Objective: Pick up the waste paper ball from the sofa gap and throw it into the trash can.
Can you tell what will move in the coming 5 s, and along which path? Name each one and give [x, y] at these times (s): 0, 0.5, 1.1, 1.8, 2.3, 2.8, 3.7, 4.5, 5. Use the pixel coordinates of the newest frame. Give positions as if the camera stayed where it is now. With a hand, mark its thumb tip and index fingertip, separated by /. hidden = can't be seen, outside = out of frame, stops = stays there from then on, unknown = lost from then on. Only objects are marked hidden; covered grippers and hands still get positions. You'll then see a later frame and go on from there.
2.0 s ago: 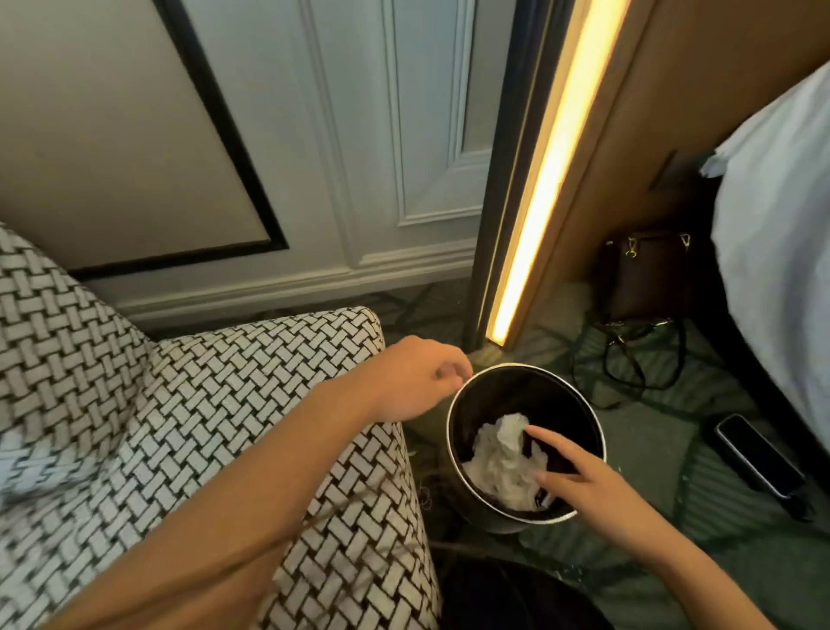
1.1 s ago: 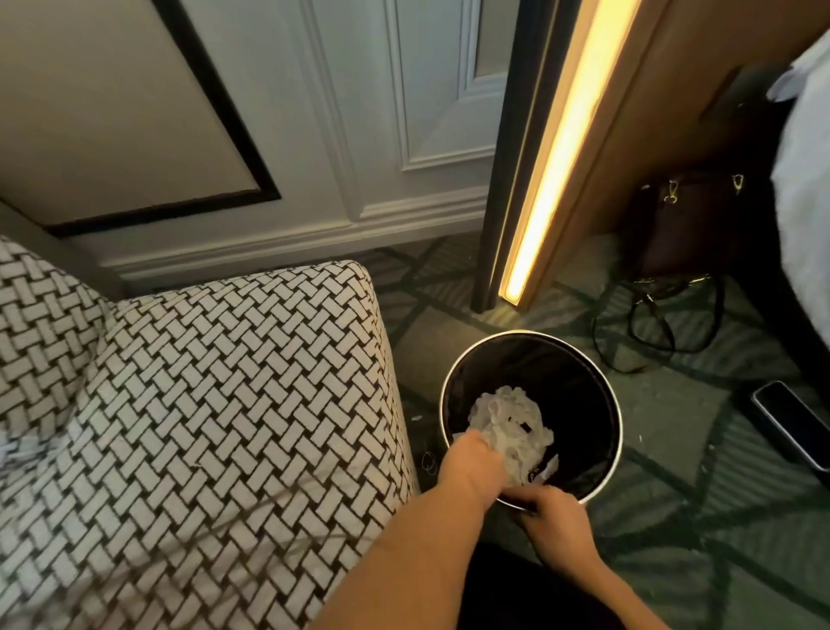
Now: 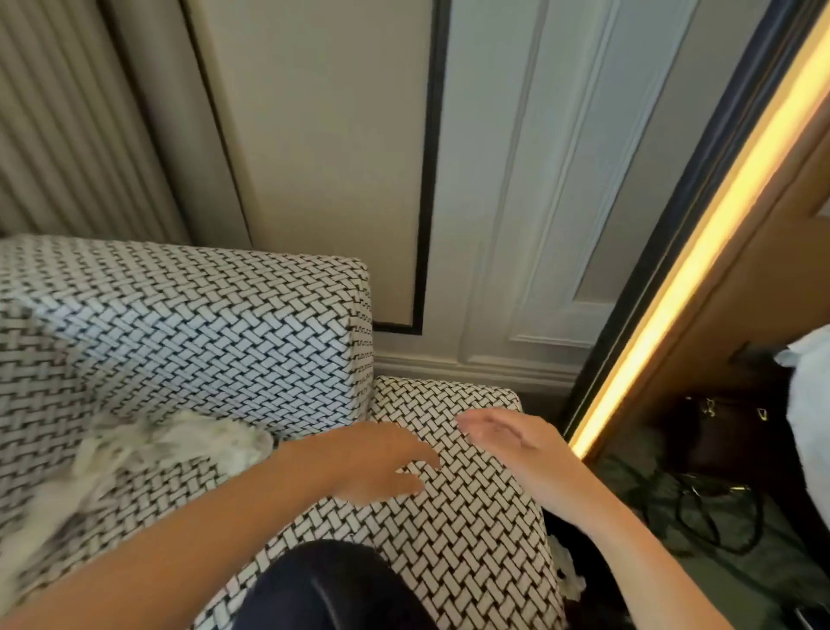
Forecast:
crumpled white tissue wad: [233, 444] [233, 444] [233, 444] [245, 438] [238, 447] [204, 486] [325, 450] [415, 471] [564, 493]
left hand: [432, 480]/[452, 454] [209, 518]/[234, 488] [188, 527]/[210, 509] [234, 445]/[224, 406] [220, 473]/[229, 453] [197, 505]/[183, 492] [290, 464]/[279, 450] [367, 459]/[380, 446] [546, 486]/[552, 472]
right hand: [464, 422]/[448, 412] [225, 493]/[223, 486] [231, 473]/[241, 445] [236, 475]/[237, 444] [238, 487]/[240, 451] [187, 516]/[192, 496] [320, 455]/[316, 439] [447, 484]/[453, 460] [614, 515]/[613, 505]

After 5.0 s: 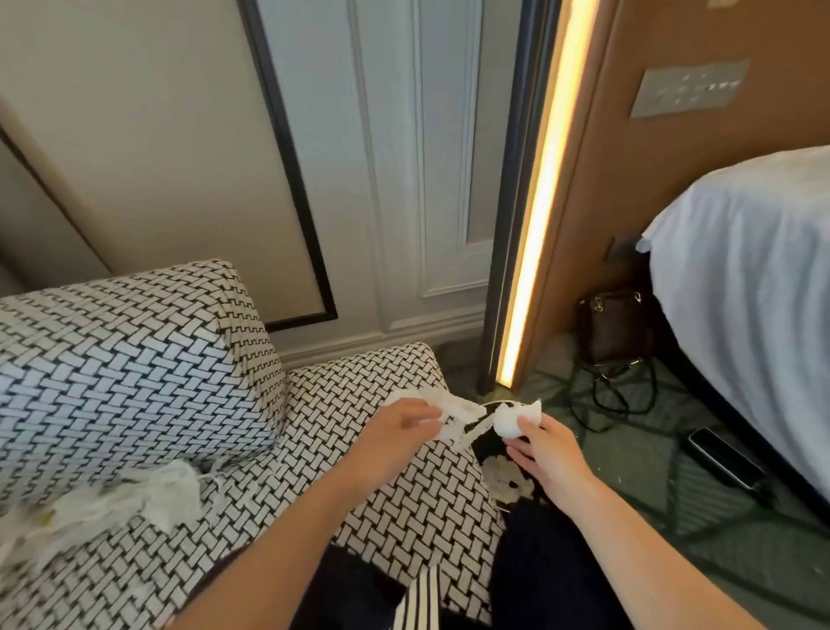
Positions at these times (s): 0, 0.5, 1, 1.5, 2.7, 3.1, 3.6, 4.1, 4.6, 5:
crumpled white tissue wad: [467, 416] [487, 402] [504, 397] [501, 443] hidden hidden hidden hidden hidden hidden
crumpled white tissue pieces: [166, 494] [166, 494] [166, 494] [166, 494] [166, 494] [166, 494] [195, 485] [206, 469] [219, 460] [232, 462]
left hand: [443, 415]/[450, 401] [479, 409]/[496, 400] [496, 397]/[503, 381] [513, 408]/[519, 383] [217, 454]/[234, 431] [95, 486]/[119, 464] [112, 521]/[134, 501] [101, 544]/[116, 512] [102, 556]/[129, 510] [110, 556]/[129, 516]
right hand: [516, 418]/[518, 410] [463, 441]/[474, 402] [515, 420]/[508, 415] [507, 436]/[542, 412] [248, 442]/[247, 423] [144, 486]/[129, 474] [179, 529]/[175, 509] [170, 489]/[165, 478] [190, 484]/[179, 477] [216, 476]/[197, 471]

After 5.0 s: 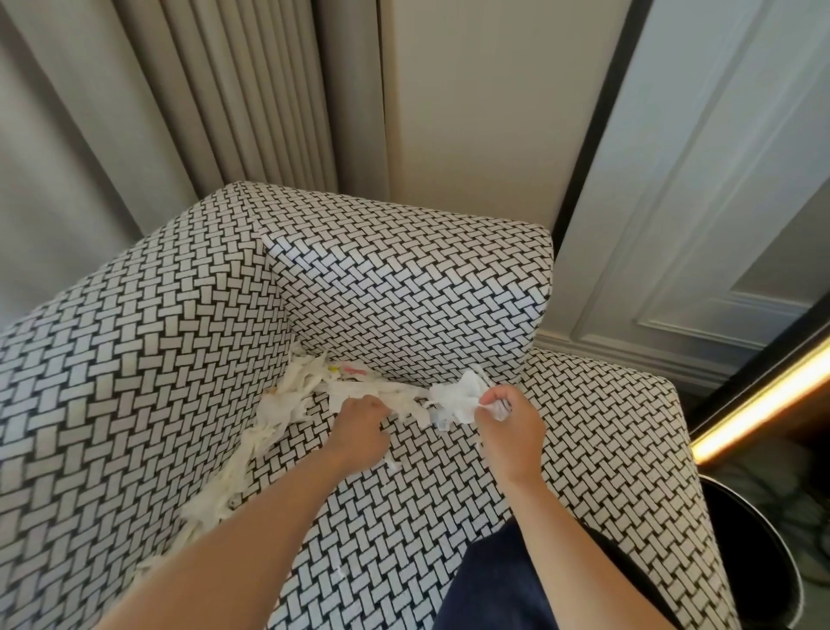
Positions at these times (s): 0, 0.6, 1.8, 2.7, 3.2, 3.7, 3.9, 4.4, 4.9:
crumpled white tissue pieces: [454, 399] [568, 401] [797, 492] hidden hidden hidden hidden hidden hidden
long torn white tissue strip: hidden [399, 398] [399, 398] [399, 398] [399, 398] [399, 398] [402, 396] [424, 397] [437, 395]
left hand: [380, 426]/[391, 402] [480, 401]/[497, 373] [796, 467]/[790, 463] [655, 424]/[666, 421] [407, 395]/[424, 378] [379, 405]/[397, 391] [382, 405]/[401, 391] [382, 403]/[396, 384] [386, 406]/[394, 400]
right hand: [481, 413]/[477, 403] [613, 428]/[610, 418] [826, 513]/[824, 509] [660, 422]/[644, 408] [447, 426]/[437, 409] [408, 442]/[410, 410] [411, 431]/[417, 402] [454, 397]/[448, 395] [485, 385]/[489, 388]

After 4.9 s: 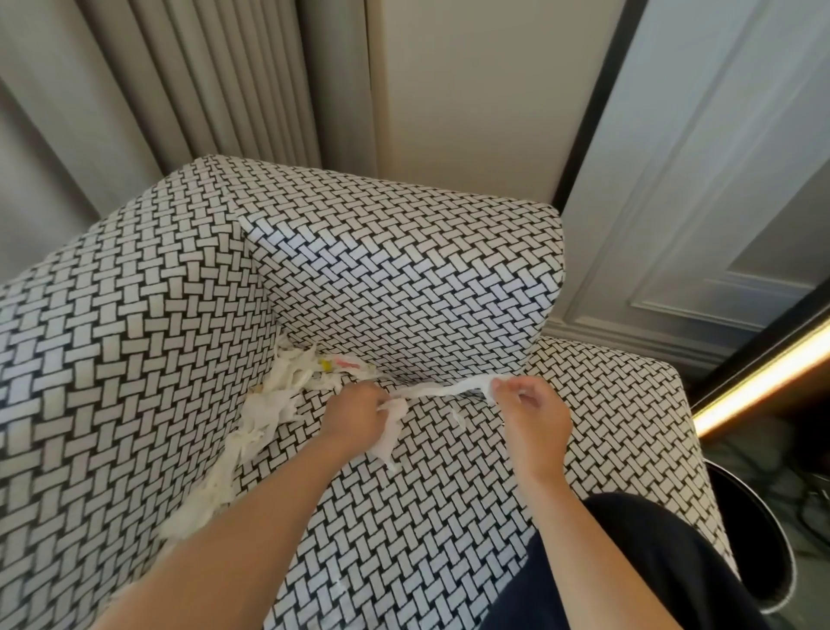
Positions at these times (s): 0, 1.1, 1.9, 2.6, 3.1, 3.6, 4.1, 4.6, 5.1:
long torn white tissue strip: [438, 390] [758, 469] [774, 513] hidden hidden hidden hidden hidden hidden
left hand: [383, 403]/[391, 395] [712, 442]/[701, 423] [781, 476]/[766, 472] [812, 462]/[789, 459] [624, 382]/[631, 377] [466, 426]/[438, 370] [463, 399]/[447, 380] [463, 393]/[463, 393] [474, 394]/[469, 406]
right hand: [493, 381]/[497, 384] outside [801, 553]/[788, 545] outside [751, 414]/[734, 404] [540, 389]/[529, 376] [499, 438]/[492, 433] [496, 435]/[489, 431] [501, 427]/[499, 400]

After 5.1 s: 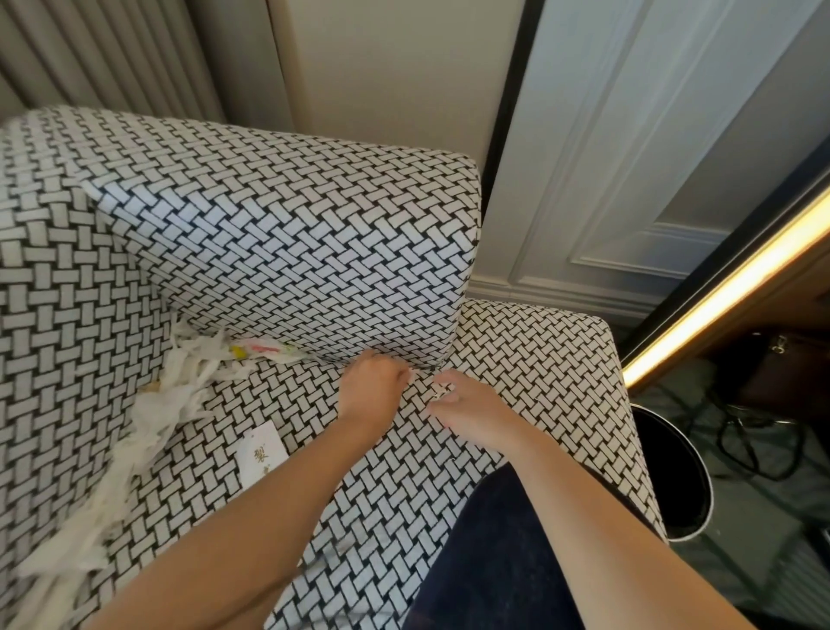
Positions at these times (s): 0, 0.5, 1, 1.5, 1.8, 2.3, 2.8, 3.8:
white card with gold lettering: [261, 456] [261, 456] [269, 473] [339, 475] [442, 425] [679, 416] [686, 456] hidden
tiny white paper scrap: hidden [411, 412] [416, 419] [493, 393] [648, 411] [718, 448] [716, 469] hidden
left hand: [405, 367]/[401, 381] [407, 407]/[424, 419] [317, 482]/[276, 433] [327, 478]/[334, 437] [453, 406]/[436, 372] [685, 396]/[680, 377] [698, 412]/[694, 399] [626, 365]/[634, 363]
right hand: [429, 401]/[429, 372] [405, 422]/[392, 401] [413, 423]/[406, 414] [488, 398]/[475, 386] [634, 416]/[634, 397] [725, 447]/[713, 444] [757, 471]/[710, 465] [640, 350]/[619, 347]

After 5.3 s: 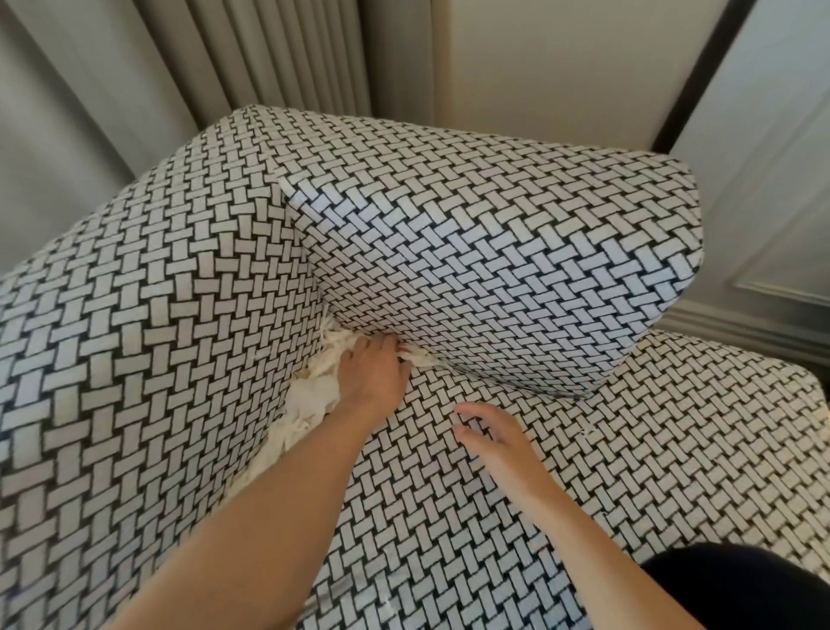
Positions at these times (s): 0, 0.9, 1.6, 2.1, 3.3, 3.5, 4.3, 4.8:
crumpled paper with pink and yellow print: [409, 352] [401, 358] [435, 409] [428, 400] [430, 397] [431, 398] [452, 413] [486, 410]
shredded white tissue clump: [332, 348] [332, 348] [332, 348] [353, 350] [356, 366] [363, 382] [366, 439] [362, 439]
left hand: [409, 354]/[394, 334] [395, 358]/[383, 347] [439, 427]/[437, 391] [375, 376]/[359, 328] [359, 356]/[354, 354] [375, 373]/[369, 367] [392, 432]/[397, 394] [422, 370]/[413, 353]
right hand: [450, 423]/[444, 403] [449, 429]/[442, 405] [439, 441]/[451, 380] [438, 441]/[452, 380] [444, 428]/[449, 389] [442, 433]/[446, 391] [471, 425]/[464, 424] [501, 414]/[495, 417]

